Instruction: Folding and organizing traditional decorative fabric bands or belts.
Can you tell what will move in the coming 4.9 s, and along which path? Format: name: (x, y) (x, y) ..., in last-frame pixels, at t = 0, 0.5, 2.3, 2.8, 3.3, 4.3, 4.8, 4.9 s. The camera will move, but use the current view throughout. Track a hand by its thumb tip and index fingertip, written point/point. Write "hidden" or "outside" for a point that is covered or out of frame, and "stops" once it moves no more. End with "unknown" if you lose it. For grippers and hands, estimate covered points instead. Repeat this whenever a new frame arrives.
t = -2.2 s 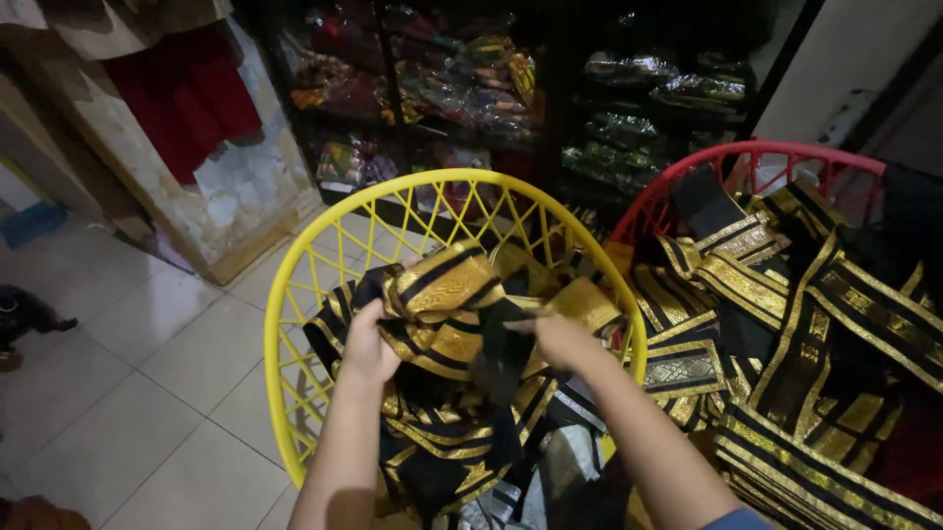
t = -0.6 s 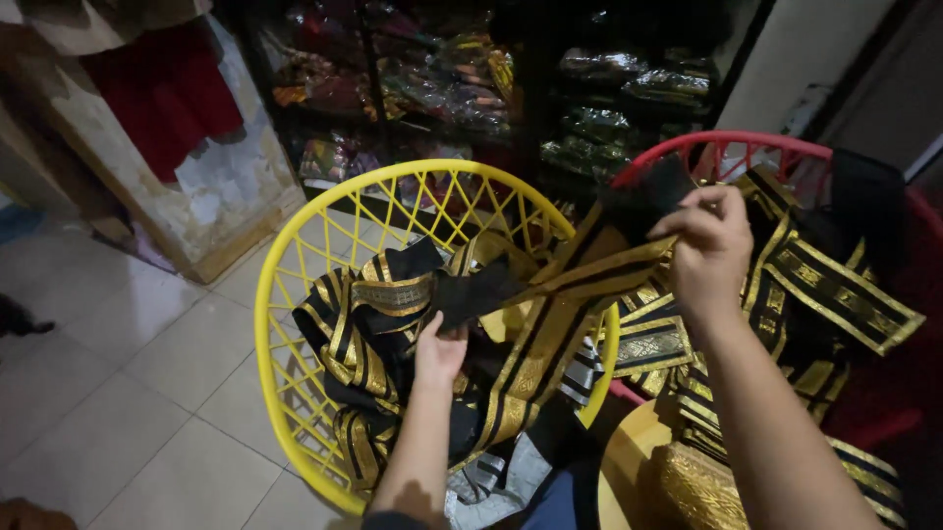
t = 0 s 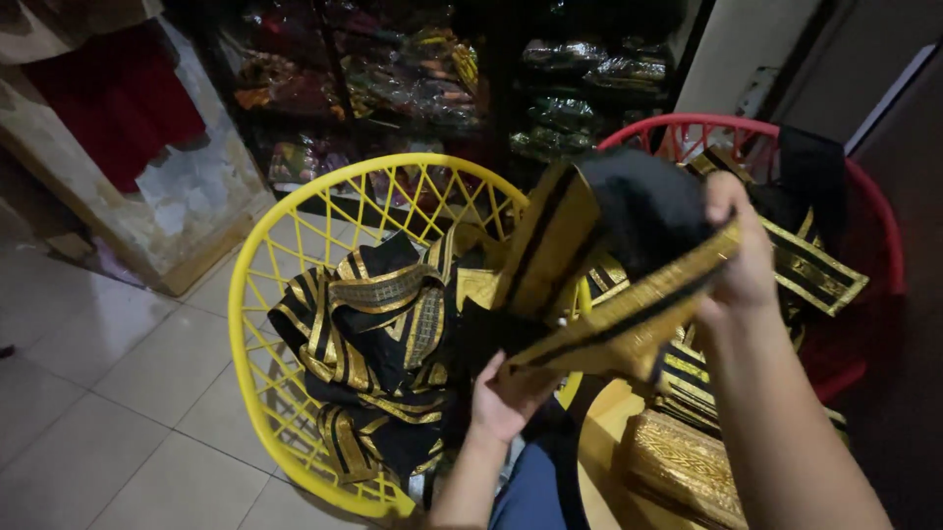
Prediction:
black and gold band with black backing: (611, 280) (582, 377) (578, 439) (567, 478) (587, 482) (623, 429) (532, 442) (521, 441)
left hand: (497, 351)/(536, 345) (407, 316)/(438, 292) (274, 206)/(308, 188) (227, 300)/(245, 279) (300, 318)/(272, 312) (539, 367)/(537, 346) (399, 364)/(406, 363) (386, 360)/(393, 355)

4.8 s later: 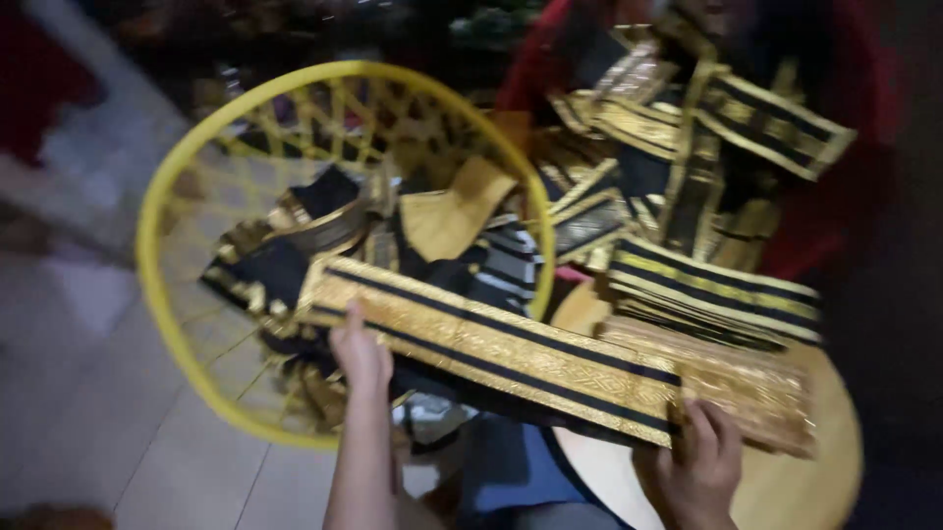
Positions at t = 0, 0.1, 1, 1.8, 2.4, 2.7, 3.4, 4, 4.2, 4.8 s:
black and gold band with black backing: (494, 353) (484, 354) (455, 363) (429, 350) (360, 366) (365, 366) (602, 426) (607, 435) (612, 440) (712, 461)
left hand: (350, 303)/(360, 300) (336, 302)/(345, 295) (289, 304)/(277, 297) (222, 282)/(196, 284) (150, 298)/(148, 275) (159, 305)/(163, 288) (401, 353)/(395, 339) (396, 370)/(381, 361) (388, 369)/(393, 355) (519, 425)/(523, 386)
right hand: (659, 429)/(689, 402) (640, 436)/(664, 401) (607, 407)/(622, 375) (677, 492)/(689, 472) (677, 470)/(674, 419) (675, 460)/(665, 402) outside outside/(906, 506) outside (846, 527)/(837, 517)

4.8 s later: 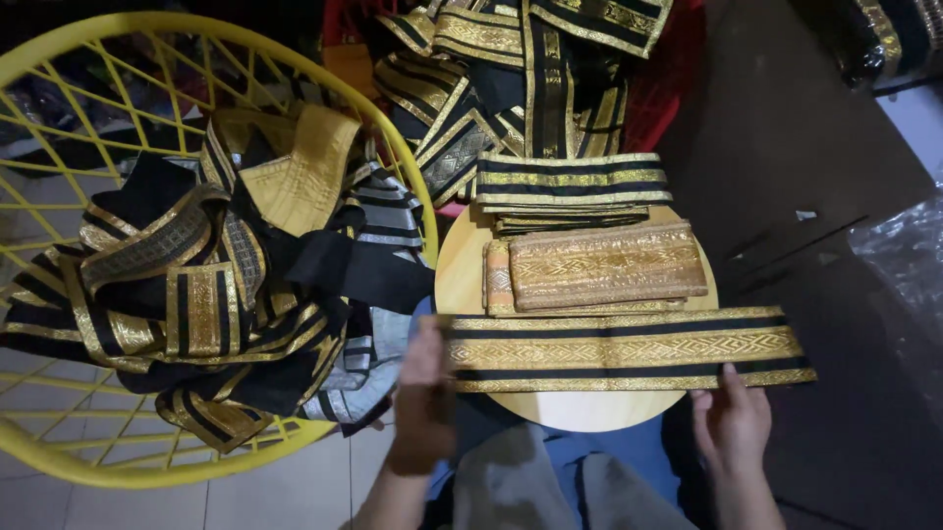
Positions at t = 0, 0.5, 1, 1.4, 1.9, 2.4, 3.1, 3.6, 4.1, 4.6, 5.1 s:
black and gold band with black backing: (619, 352) (643, 360) (538, 367) (532, 366) (557, 361) (574, 378) (575, 391) (577, 388) (569, 385) (568, 390) (594, 255)
left hand: (440, 380)/(433, 342) (594, 420)/(592, 359) (559, 406)/(541, 364) (514, 402)/(502, 367) (495, 387)/(477, 344) (518, 404)/(547, 374) (521, 399)/(511, 371) (528, 372)/(519, 358) (551, 422)/(522, 360) (512, 405)/(465, 345) (508, 266)/(486, 233)
right hand: (730, 368)/(724, 362) (763, 385)/(756, 372) (590, 407)/(583, 349) (551, 423)/(554, 358) (577, 414)/(575, 361) (643, 422)/(593, 376) (642, 403)/(642, 370) (629, 372)/(635, 345) (612, 408)/(626, 352) (633, 393)/(665, 375) (685, 257)/(721, 215)

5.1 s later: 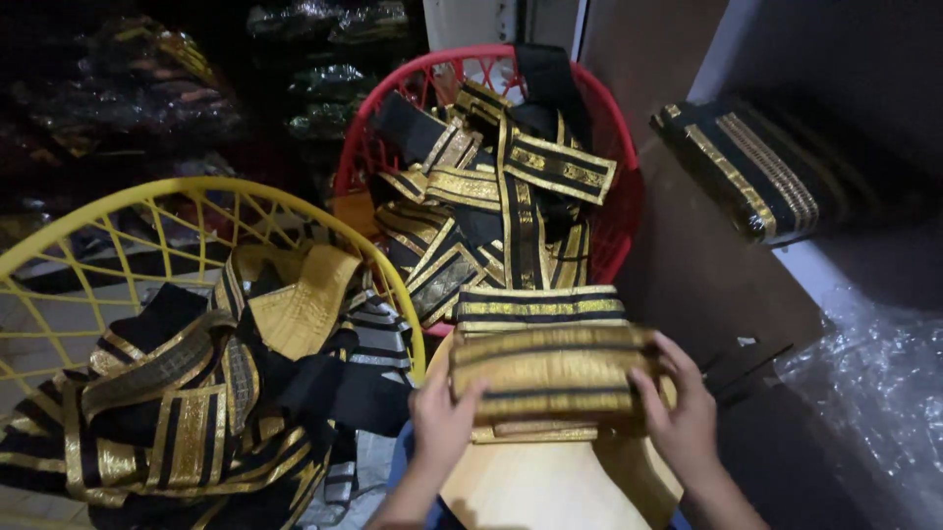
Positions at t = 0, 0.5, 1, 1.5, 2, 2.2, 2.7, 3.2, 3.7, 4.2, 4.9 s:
black and gold band with black backing: (554, 374) (530, 306) stops
folded copper-gold patterned band: (548, 428) (548, 428) (548, 428) (548, 428) (549, 382) (539, 390) stops
left hand: (484, 384)/(464, 354) (485, 302)/(456, 267) (480, 306)/(459, 274) (449, 334)/(422, 313) (521, 424)/(470, 359) (541, 438)/(507, 374) (549, 440)/(527, 381) (546, 439)/(527, 380) (503, 428)/(474, 373) (382, 488)/(347, 446) (250, 499)/(176, 482)
right hand: (636, 376)/(658, 339) (587, 299)/(590, 281) (589, 305)/(594, 281) (656, 334)/(660, 314) (603, 393)/(629, 357) (590, 406)/(600, 364) (570, 424)/(574, 378) (567, 432)/(574, 376) (512, 431)/(517, 376) (427, 487)/(406, 428) (323, 458)/(283, 403)

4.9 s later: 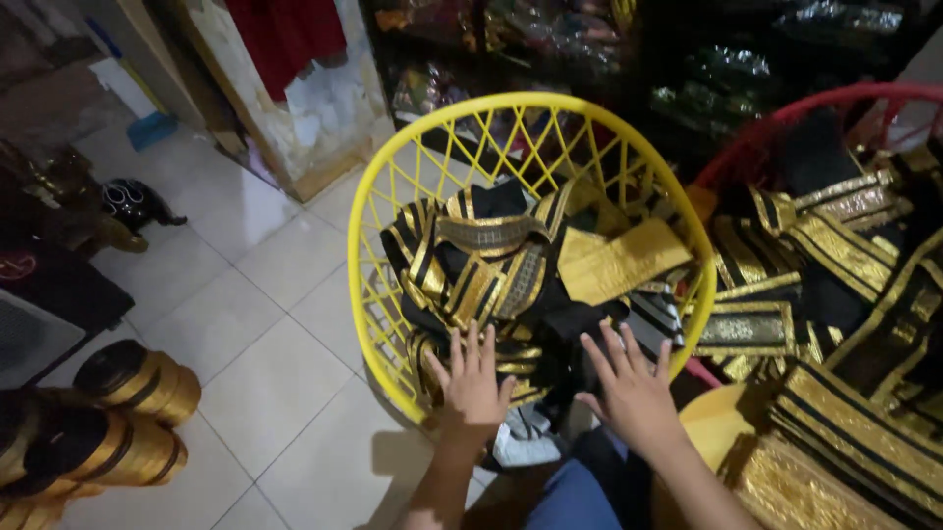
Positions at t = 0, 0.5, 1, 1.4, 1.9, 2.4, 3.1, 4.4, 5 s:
black and gold band with mustard-yellow backing: (622, 262) (622, 262) (622, 262) (616, 264) (619, 258) (692, 219) (640, 366) outside outside
left hand: (513, 377)/(485, 326) (500, 327)/(480, 278) (581, 315)/(577, 266) (605, 313)/(588, 242) (600, 254)/(566, 240) (588, 223)/(642, 206) (631, 179)/(648, 147) (662, 452)/(660, 415) (485, 457)/(490, 438)
right hand: (579, 397)/(585, 332) (527, 348)/(526, 292) (662, 287)/(654, 248) (663, 286)/(652, 260) (662, 262)/(655, 238) (778, 205)/(762, 179) (720, 413)/(663, 383) outside outside

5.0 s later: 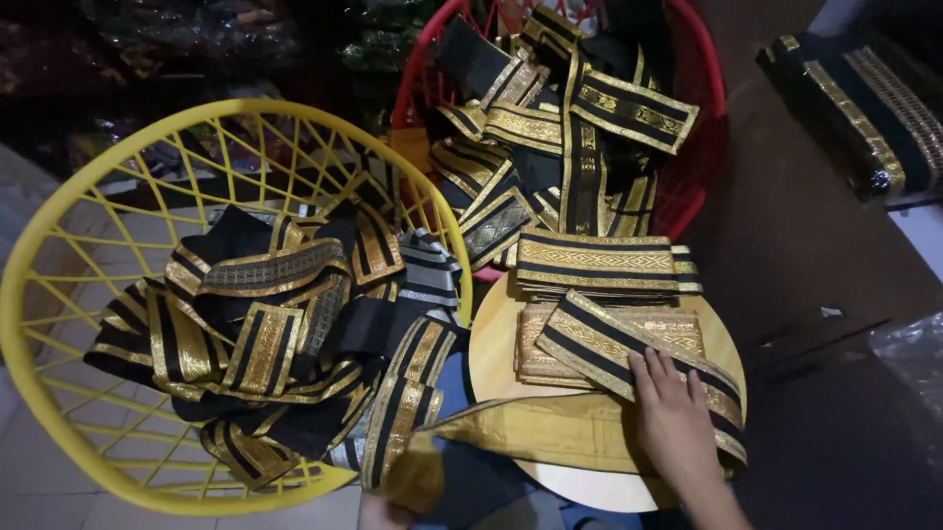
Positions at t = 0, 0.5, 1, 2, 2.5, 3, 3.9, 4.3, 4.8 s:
black and gold band with mustard-yellow backing: (560, 430) (632, 433) (639, 439) (551, 412) (534, 424) (548, 416) (560, 394) (577, 403) (581, 408)
left hand: (364, 486)/(361, 465) (286, 387)/(319, 364) (358, 398)/(372, 386) (280, 340)/(267, 331) (202, 370)/(170, 407) (255, 312)/(223, 278) (670, 435)/(698, 401) (699, 443)/(720, 378) (739, 365)/(755, 309)
right hand: (637, 400)/(636, 350) (879, 396)/(866, 384) (824, 396)/(832, 368) unknown

